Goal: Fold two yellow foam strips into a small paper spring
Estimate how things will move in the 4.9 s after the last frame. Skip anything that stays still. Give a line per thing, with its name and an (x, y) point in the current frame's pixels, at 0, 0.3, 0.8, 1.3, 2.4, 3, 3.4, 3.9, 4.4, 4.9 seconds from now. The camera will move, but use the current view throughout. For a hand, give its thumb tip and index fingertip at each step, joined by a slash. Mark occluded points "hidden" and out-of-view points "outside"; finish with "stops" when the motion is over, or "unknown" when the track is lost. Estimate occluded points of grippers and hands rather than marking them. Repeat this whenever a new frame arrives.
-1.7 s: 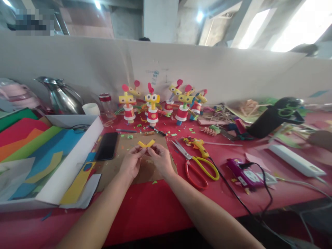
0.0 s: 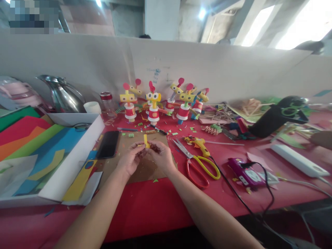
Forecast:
right hand: (147, 149)/(146, 143) (150, 149)/(147, 146) (149, 146)/(146, 144) (150, 147)/(148, 146) (148, 146)/(147, 146) (150, 146)/(148, 145) (149, 147)/(146, 144) (147, 149)/(144, 147) (150, 145)/(151, 145) (148, 147)/(151, 149)

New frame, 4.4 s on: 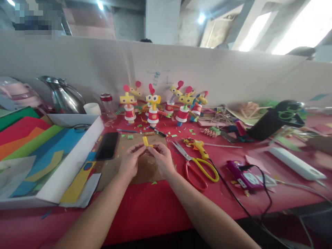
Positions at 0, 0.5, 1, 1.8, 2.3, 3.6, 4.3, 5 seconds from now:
left hand: (147, 147)/(144, 143) (146, 146)/(144, 146) (146, 146)/(146, 146) (149, 150)/(150, 148) (149, 150)/(147, 150) (147, 148)/(148, 146) (147, 150)/(147, 148) (146, 151)/(146, 145)

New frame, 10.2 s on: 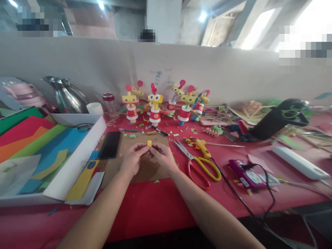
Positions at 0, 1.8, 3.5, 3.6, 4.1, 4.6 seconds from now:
yellow hot glue gun: (200, 145) (200, 145) (169, 148) stops
left hand: (149, 147)/(146, 145) (142, 146)/(142, 143) (146, 146)/(143, 143) stops
right hand: (150, 148)/(148, 146) (165, 202)/(159, 204) (168, 159)/(170, 151) (167, 159)/(170, 151) (168, 160)/(170, 155) (168, 159)/(170, 155)

